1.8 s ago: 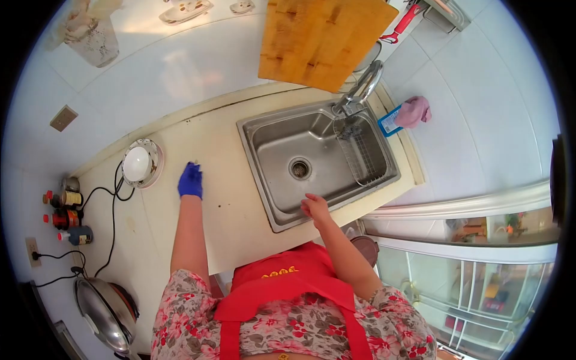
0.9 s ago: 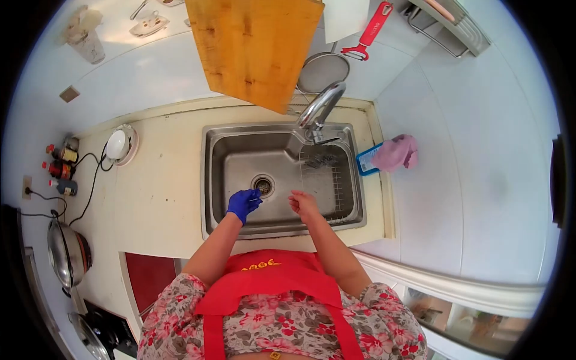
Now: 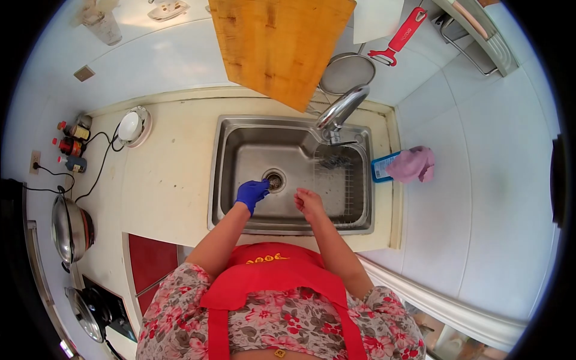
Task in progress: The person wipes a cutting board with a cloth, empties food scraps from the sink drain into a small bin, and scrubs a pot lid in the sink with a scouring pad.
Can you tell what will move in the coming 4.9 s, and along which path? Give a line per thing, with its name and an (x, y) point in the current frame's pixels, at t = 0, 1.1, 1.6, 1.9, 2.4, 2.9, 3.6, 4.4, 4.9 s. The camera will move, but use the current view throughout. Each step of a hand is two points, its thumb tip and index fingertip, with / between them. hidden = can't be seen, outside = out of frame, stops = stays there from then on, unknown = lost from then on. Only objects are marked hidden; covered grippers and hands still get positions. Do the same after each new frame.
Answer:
left hand: (267, 180)/(266, 185) (274, 190)/(261, 177) (280, 195)/(276, 196) (285, 191)/(277, 192) (282, 182)/(276, 182) (264, 192)/(243, 168) (276, 204)/(270, 176) (284, 187)/(283, 187) (258, 197)/(252, 173)
right hand: (299, 191)/(298, 190) (293, 190)/(294, 189) (295, 194)/(295, 195) (305, 192)/(304, 193) (305, 186)/(304, 184) (267, 183)/(274, 172) (290, 195)/(290, 191) (304, 186)/(305, 189) (266, 194)/(275, 173)

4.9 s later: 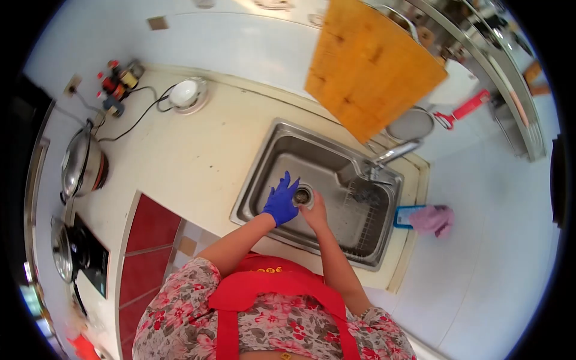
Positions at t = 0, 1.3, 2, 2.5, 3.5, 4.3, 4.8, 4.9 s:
steel pot lid with white knob: (76, 162) (60, 172) (67, 179) (90, 172) (147, 173) (178, 158) (284, 197) (296, 202)
large electric pot with black handles: (94, 167) (94, 167) (101, 163) (125, 157) (181, 154) (167, 159) (180, 164) (180, 167)
metal ladle with gray handle: hidden (85, 182) (97, 184) (128, 185) (194, 212) (165, 183) (190, 186) (193, 186)
left hand: (295, 206)/(298, 181) (91, 193)/(82, 189) (88, 194)/(85, 197) (108, 187)/(107, 190) (159, 199)/(155, 194) (169, 217)/(168, 206) (201, 208)/(203, 205) (207, 206)/(207, 203)
right hand: (300, 205)/(315, 189) (88, 177)/(89, 176) (98, 179)/(99, 177) (124, 181)/(125, 178) (192, 194)/(195, 196) (252, 187)/(248, 193) (337, 235)/(333, 241) (345, 236)/(341, 242)

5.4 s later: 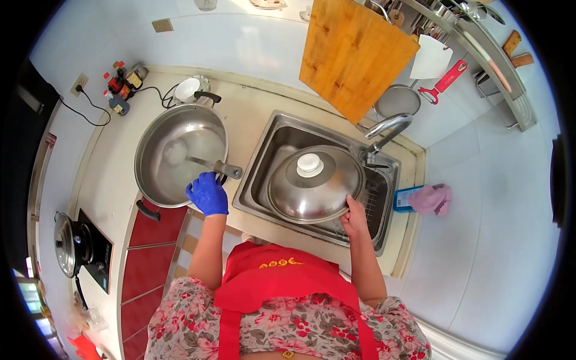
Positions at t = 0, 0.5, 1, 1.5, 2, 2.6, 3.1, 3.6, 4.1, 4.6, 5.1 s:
steel pot lid with white knob: (315, 183) (298, 173) (286, 160) (308, 179) (290, 172) (306, 166) (312, 164) (315, 163) (313, 165) (319, 167) (307, 163)
large electric pot with black handles: (183, 155) (173, 146) (167, 142) stops
metal ladle with gray handle: (203, 162) (193, 150) (187, 146) (183, 140) stops
pink cloth: (430, 199) (430, 199) (430, 199) (430, 199) (430, 199) (430, 199) (430, 199) (437, 204) (395, 143) stops
left hand: (217, 178)/(214, 175) (206, 164)/(204, 162) (198, 159)/(198, 157) (195, 159)/(193, 150) (267, 161)/(271, 164) (276, 176)/(274, 176) (282, 180)/(281, 180) (284, 179)/(282, 178) (283, 183)/(279, 182) (288, 184)/(285, 184) (278, 182)/(277, 180)
right hand: (349, 197)/(347, 201) (345, 197)/(343, 202) (338, 187)/(333, 193) (345, 193)/(340, 198) (300, 214)/(299, 212) (327, 206)/(328, 200) (378, 189)/(374, 191) (445, 203)/(446, 206) (457, 182)/(456, 185) (450, 190)/(446, 188) (385, 196)/(386, 190)

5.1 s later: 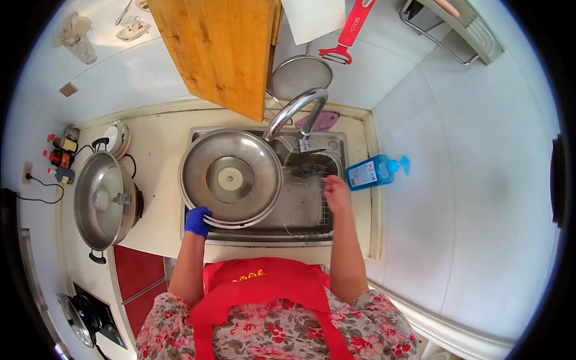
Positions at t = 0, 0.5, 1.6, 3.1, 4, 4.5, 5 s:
steel pot lid with white knob: (230, 178) (226, 182) (232, 179) (227, 178) (216, 170) (218, 165) (215, 161)
dark gray scouring pad: (308, 170) (312, 170) (297, 148) (298, 157) (247, 168) (231, 195) (230, 203)
left hand: (207, 210)/(205, 208) (206, 214)/(205, 213) (203, 206)/(203, 208) (203, 203)/(201, 203) (198, 199)/(195, 195) (195, 194)/(192, 192) (197, 194)/(197, 191)
right hand: (330, 183)/(329, 176) (311, 180)/(318, 177) (300, 151)/(305, 145) (297, 160)/(302, 154) (250, 171)/(251, 163) (242, 201)/(237, 195) (233, 212)/(235, 206)

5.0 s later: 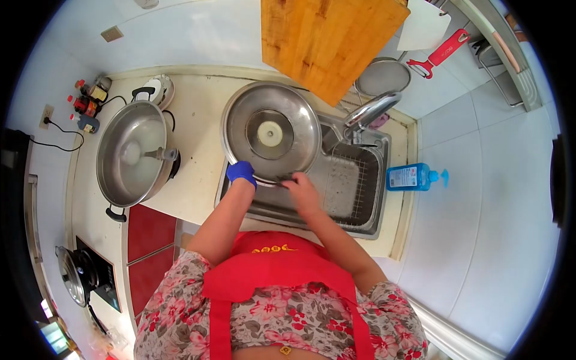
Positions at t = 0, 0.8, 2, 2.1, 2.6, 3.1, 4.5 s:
steel pot lid with white knob: (271, 133) (271, 148) (290, 156) (289, 159) (283, 165) (292, 158) (279, 164)
dark gray scouring pad: (285, 178) (264, 181) (331, 132) (310, 129) (293, 141) (334, 130) hidden
left hand: (246, 163)/(245, 160) (250, 173)/(249, 173) (261, 141)/(257, 159) (266, 146)/(265, 151) (262, 152)/(273, 139) (255, 147)/(259, 150) (261, 152)/(260, 160)
right hand: (285, 187)/(289, 182) (273, 193)/(265, 182) (330, 139)/(337, 129) (311, 136)/(314, 126) (297, 142)/(298, 135) (333, 132)/(336, 126) (278, 153)/(275, 144)

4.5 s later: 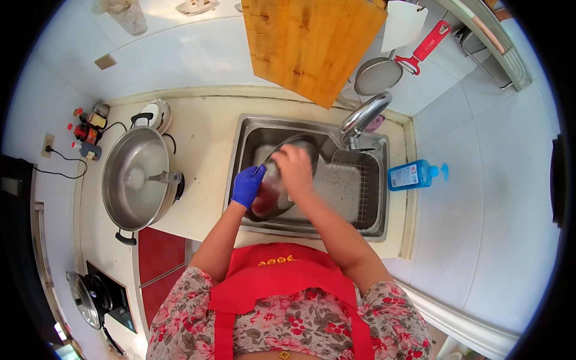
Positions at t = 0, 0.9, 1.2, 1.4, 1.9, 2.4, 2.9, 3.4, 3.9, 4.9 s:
steel pot lid with white knob: (281, 177) (290, 186) (293, 185) (293, 186) (279, 179) (281, 185) (283, 185) (276, 179) (283, 192) (279, 181)
dark gray scouring pad: hidden (322, 143) (332, 148) (327, 162) (320, 155) (313, 148) (306, 141) (290, 141) (275, 145) (301, 157)
left hand: (262, 167)/(261, 175) (267, 177)/(265, 185) (260, 182)/(257, 192) (266, 186)/(261, 192) (261, 174)/(258, 176) (262, 174)/(258, 182) (261, 179)/(259, 188) (250, 173)/(249, 180) (269, 187)/(261, 183) (267, 190)/(256, 183)
right hand: (278, 168)/(274, 159) (329, 148)/(327, 140) (330, 153)/(329, 147) (329, 166)/(330, 155) (291, 171)/(286, 162) (291, 155)/(295, 150) (304, 152)/(303, 146) (296, 149)/(296, 141) (280, 144)/(280, 142) (303, 163)/(302, 151)

